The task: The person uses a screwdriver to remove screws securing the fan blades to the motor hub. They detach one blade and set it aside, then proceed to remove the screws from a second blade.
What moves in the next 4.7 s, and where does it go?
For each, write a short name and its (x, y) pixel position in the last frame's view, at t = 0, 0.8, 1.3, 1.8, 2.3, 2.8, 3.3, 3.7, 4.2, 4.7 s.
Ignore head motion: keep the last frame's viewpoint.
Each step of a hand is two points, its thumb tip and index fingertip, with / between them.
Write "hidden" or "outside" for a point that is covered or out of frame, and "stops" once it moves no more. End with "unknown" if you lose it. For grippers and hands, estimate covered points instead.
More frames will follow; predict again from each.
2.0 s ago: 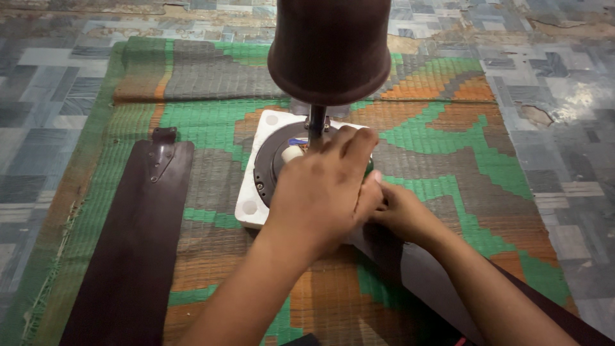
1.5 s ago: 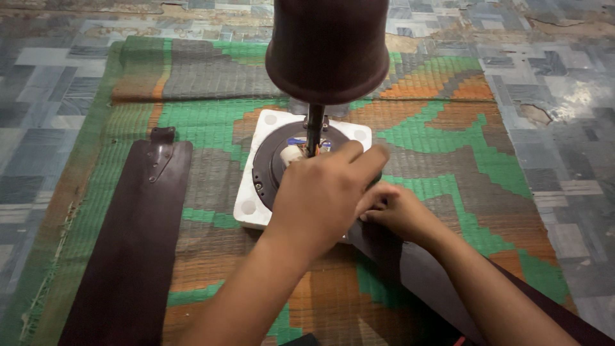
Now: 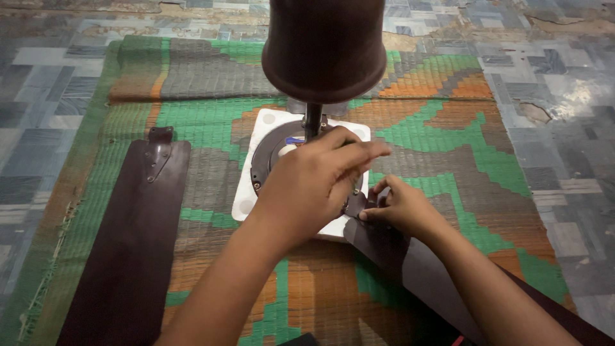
green-handled screwdriver: hidden hidden (363, 161) (360, 167) (358, 170) (371, 170) (364, 155) (352, 169) (357, 169) hidden
left hand: (367, 168)/(384, 150) (357, 185)/(392, 138) (381, 168)/(358, 144) (387, 176)/(368, 156) (370, 176)/(375, 125) (384, 180)/(375, 149) (371, 162)/(369, 119) (386, 172)/(349, 161) (368, 177)/(361, 133) (369, 185)/(379, 144)
right hand: (363, 218)/(378, 196) (365, 218)/(374, 191) (364, 219)/(376, 188) (364, 219)/(373, 183) (366, 217)/(375, 188) stops

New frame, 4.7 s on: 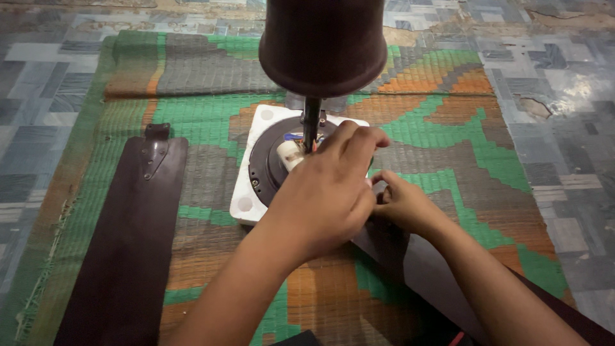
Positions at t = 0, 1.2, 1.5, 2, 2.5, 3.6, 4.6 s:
green-handled screwdriver: hidden (359, 158) (357, 144) (364, 164) (372, 168) (351, 165) hidden
left hand: (368, 184)/(378, 142) (375, 167)/(357, 131) (370, 174)/(392, 133) (390, 170)/(363, 137) (387, 182)/(381, 145) (379, 163)/(355, 119) (386, 189)/(374, 143)

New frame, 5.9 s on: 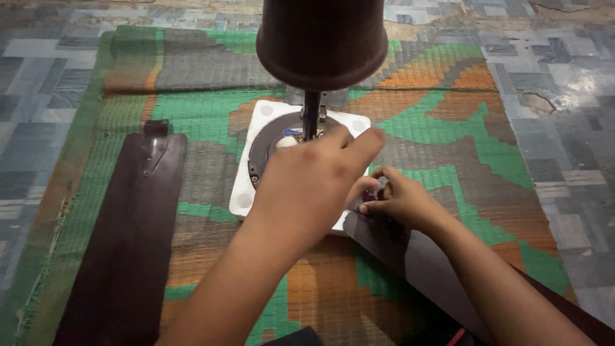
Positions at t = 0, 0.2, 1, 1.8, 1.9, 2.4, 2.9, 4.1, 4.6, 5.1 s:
green-handled screwdriver: hidden hidden (363, 173) hidden hidden hidden hidden (377, 173) (368, 162) hidden
left hand: (376, 188)/(371, 142) (384, 189)/(360, 144) (377, 190)/(369, 142) (383, 178)/(373, 138) (368, 183)/(370, 135) (384, 187)/(376, 153) (368, 188)/(394, 146) (387, 183)/(387, 134) (390, 172)/(372, 125) (389, 188)/(366, 149)

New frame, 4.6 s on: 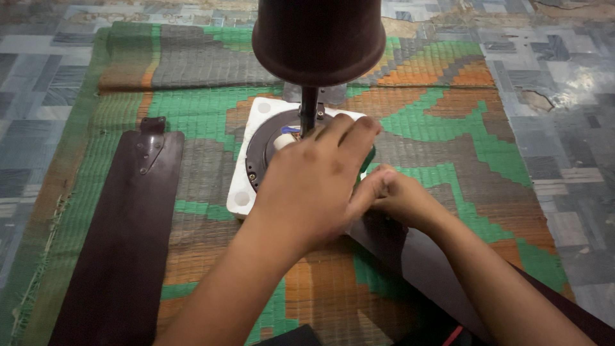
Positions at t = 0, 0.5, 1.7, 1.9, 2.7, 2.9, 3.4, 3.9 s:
green-handled screwdriver: (367, 161) hidden (360, 167) (355, 166) (331, 158) (330, 166) (327, 176) (325, 177)
left hand: (389, 170)/(371, 123) (388, 187)/(365, 147) (382, 181)/(361, 147) (364, 173)/(359, 155) (352, 145)/(333, 101) (351, 148)/(334, 105) (347, 151)/(333, 117) (345, 152)/(331, 116)
right hand: (360, 205)/(367, 186) (359, 207)/(371, 187) (358, 208)/(372, 185) (360, 208)/(372, 186) (351, 213)/(353, 196) (346, 210)/(350, 197) (354, 190)/(354, 196) (376, 184)/(351, 179)

